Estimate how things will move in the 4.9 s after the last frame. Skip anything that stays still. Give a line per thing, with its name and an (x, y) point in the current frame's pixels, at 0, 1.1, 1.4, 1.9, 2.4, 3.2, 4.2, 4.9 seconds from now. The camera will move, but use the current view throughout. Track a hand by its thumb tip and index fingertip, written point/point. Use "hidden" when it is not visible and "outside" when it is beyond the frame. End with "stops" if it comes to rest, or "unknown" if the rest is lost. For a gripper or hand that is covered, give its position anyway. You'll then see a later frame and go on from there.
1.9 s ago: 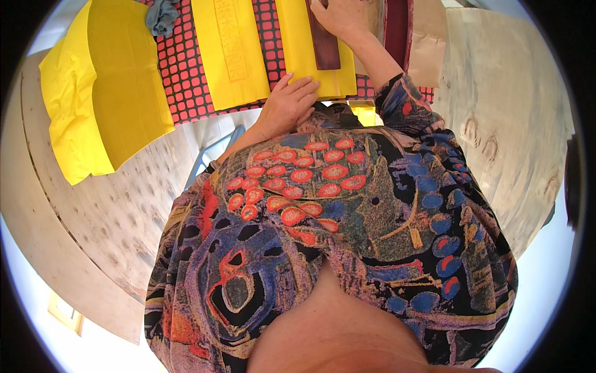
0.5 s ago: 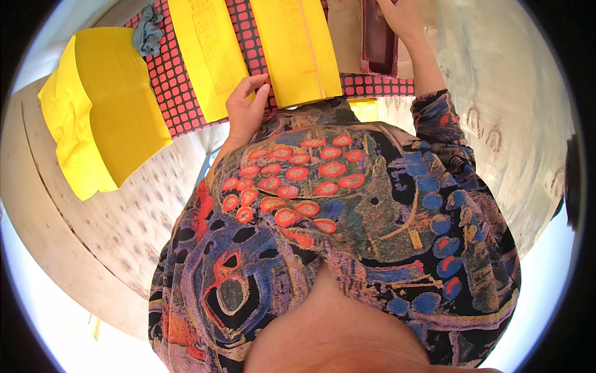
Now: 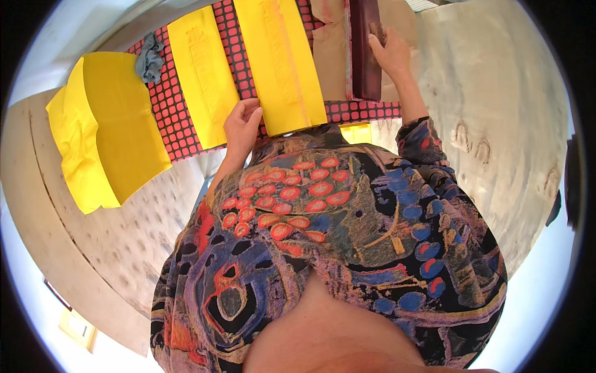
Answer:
long dark red wooden stamp: (367, 48) (363, 45) (363, 45) (363, 45) (363, 45) (363, 45) (363, 45) (381, 41)
yellow paper envelope with pink stripe: (281, 62) (282, 58) (282, 59) (282, 59) (280, 58) (204, 72) (72, 139) (72, 139)
left hand: (258, 109)/(259, 102) (266, 104)/(263, 101) (265, 103)/(263, 102) (255, 101)/(259, 101) (276, 101)/(284, 97) (212, 139)/(210, 123) (93, 214)/(87, 212) (255, 119)/(254, 113)
right hand: (370, 36)/(381, 35) (313, 74)/(320, 72) (312, 74)/(318, 76) (312, 74)/(306, 77) (310, 66)/(302, 72) (235, 12)/(220, 17) (261, 65)/(256, 71) (374, 32)/(387, 33)

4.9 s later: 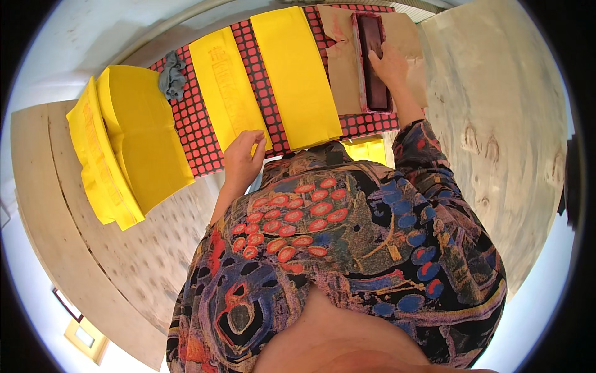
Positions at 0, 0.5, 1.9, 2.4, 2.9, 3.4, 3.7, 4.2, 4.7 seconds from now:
long dark red wooden stamp: (373, 61) (368, 59) (327, 53) (289, 67) (283, 65) (279, 71) (279, 74) (273, 75) (280, 73)
left hand: (262, 141)/(260, 136) (264, 136)/(261, 131) (291, 134)/(292, 118) (298, 138)/(299, 122) (298, 139)/(300, 126) (309, 153)/(312, 142) (309, 154)/(312, 143) (305, 156)/(308, 144) (294, 150)/(294, 138)
right hand: (370, 51)/(383, 50) (364, 50)/(377, 49) (335, 45)/(348, 40) (299, 55)/(313, 48) (297, 55)/(312, 47) (296, 54)/(311, 46) (296, 56)/(311, 47) (291, 60)/(304, 54) (294, 54)/(306, 46)

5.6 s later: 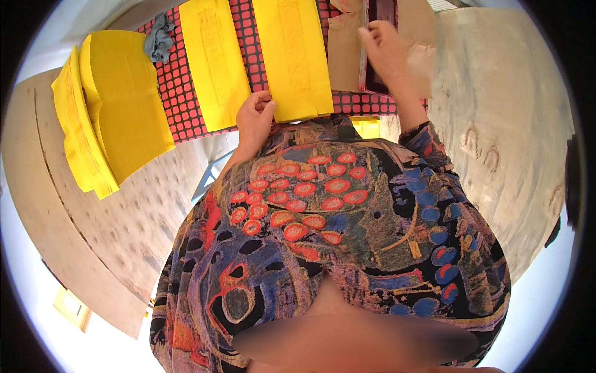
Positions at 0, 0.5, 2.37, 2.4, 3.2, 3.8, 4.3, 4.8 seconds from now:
yellow paper envelope: (293, 48) (288, 52) (275, 47) (271, 46) (209, 57) (209, 66) (208, 68) (211, 60)
left hand: (273, 103)/(269, 97) (275, 101)/(272, 99) (284, 101)/(288, 95) (282, 102)/(285, 95) (236, 105)/(239, 99) (230, 119)/(234, 117) (225, 122)/(228, 121) (218, 121)/(218, 121)
right hand: (362, 34)/(371, 30) (324, 77)/(330, 74) (304, 12)/(293, 15) (300, 10)/(290, 13) (245, 14)/(238, 16) (250, 15)/(246, 17) (247, 17)/(245, 19) (257, 14)/(266, 14)

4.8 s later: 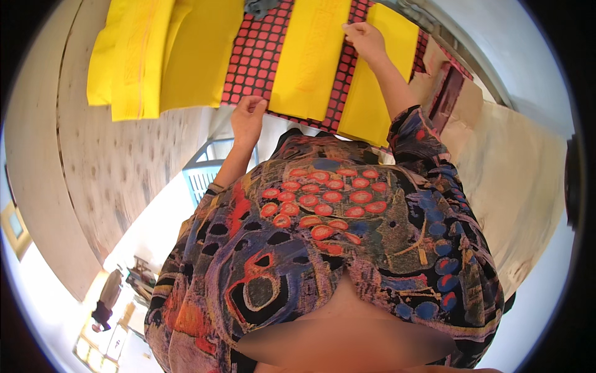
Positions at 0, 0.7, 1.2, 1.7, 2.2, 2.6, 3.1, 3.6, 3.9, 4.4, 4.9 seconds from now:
long dark red wooden stamp: (448, 100) (448, 100) (446, 103) (444, 105) (438, 103) (422, 80) (394, 69) (391, 70) (389, 70) (385, 75) (380, 74)
left hand: (263, 101)/(262, 101) (244, 92)/(244, 91) (236, 91)/(235, 88) (277, 93)/(276, 88) (329, 114)/(334, 103) (330, 124)/(342, 108) (334, 129)/(346, 114) (336, 127)/(346, 116) (337, 130)/(346, 119) (340, 145)/(348, 136) (339, 145)/(348, 138)
right hand: (342, 26)/(347, 30) (446, 102)/(452, 106) (430, 87)/(440, 92) (430, 86)/(440, 93) (431, 86)/(441, 90) (406, 69)/(418, 71) (380, 59)/(394, 59) (380, 59)/(393, 60) (379, 57)/(393, 59) (380, 57)/(395, 60) (376, 61)/(391, 59)

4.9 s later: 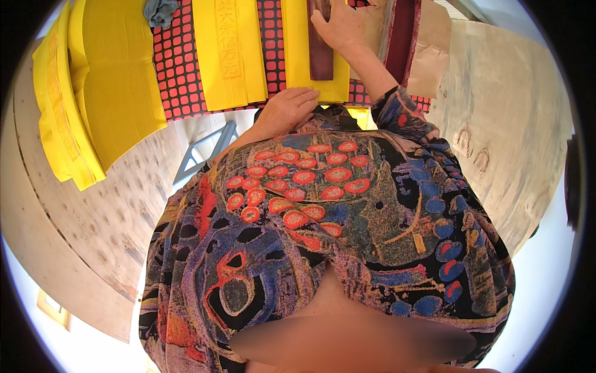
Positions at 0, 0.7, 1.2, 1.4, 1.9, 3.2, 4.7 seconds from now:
long dark red wooden stamp: (320, 24) (339, 22) (413, 40) (400, 36) (405, 29) stops
yellow paper envelope: (305, 35) (305, 35) (305, 35) (305, 35) (305, 35) (300, 29) (229, 25)
left hand: (308, 113)/(315, 102) (302, 105)/(305, 91) (281, 84)/(271, 64) (274, 80)/(267, 63) (270, 80)/(265, 68) (269, 81)/(269, 77) (238, 85)/(241, 76)
right hand: (319, 12)/(336, 6) (341, 5)/(356, 2) (412, 30)/(420, 32) (394, 26)/(406, 27) (337, 45)/(345, 40) (320, 51)/(313, 54) outside

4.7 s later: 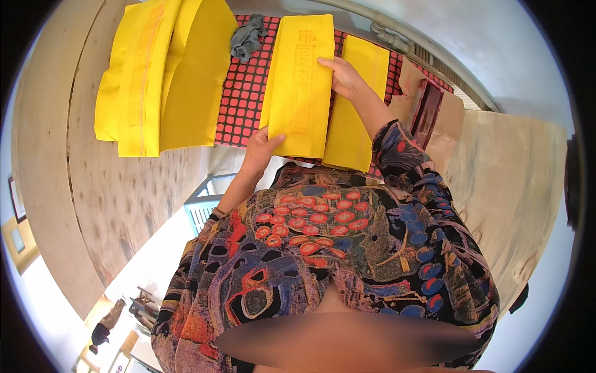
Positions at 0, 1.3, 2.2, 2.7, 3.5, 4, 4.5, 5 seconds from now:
long dark red wooden stamp: (427, 114) (427, 114) (427, 114) (427, 126) (414, 125) (392, 107) (367, 100) (365, 100)
left hand: (284, 135)/(287, 128) (270, 141)/(269, 140) (270, 148)/(268, 150) (287, 150)/(284, 151) (302, 147)/(300, 147) (316, 152)/(323, 141) (321, 157)/(328, 146) (321, 160)/(329, 148)
right hand: (319, 56)/(310, 56) (318, 59)/(317, 62) (430, 123)/(436, 125) (418, 112)/(428, 116) (409, 111)/(419, 116) (388, 93)/(399, 93) (361, 86)/(374, 86) (359, 84)/(372, 84)

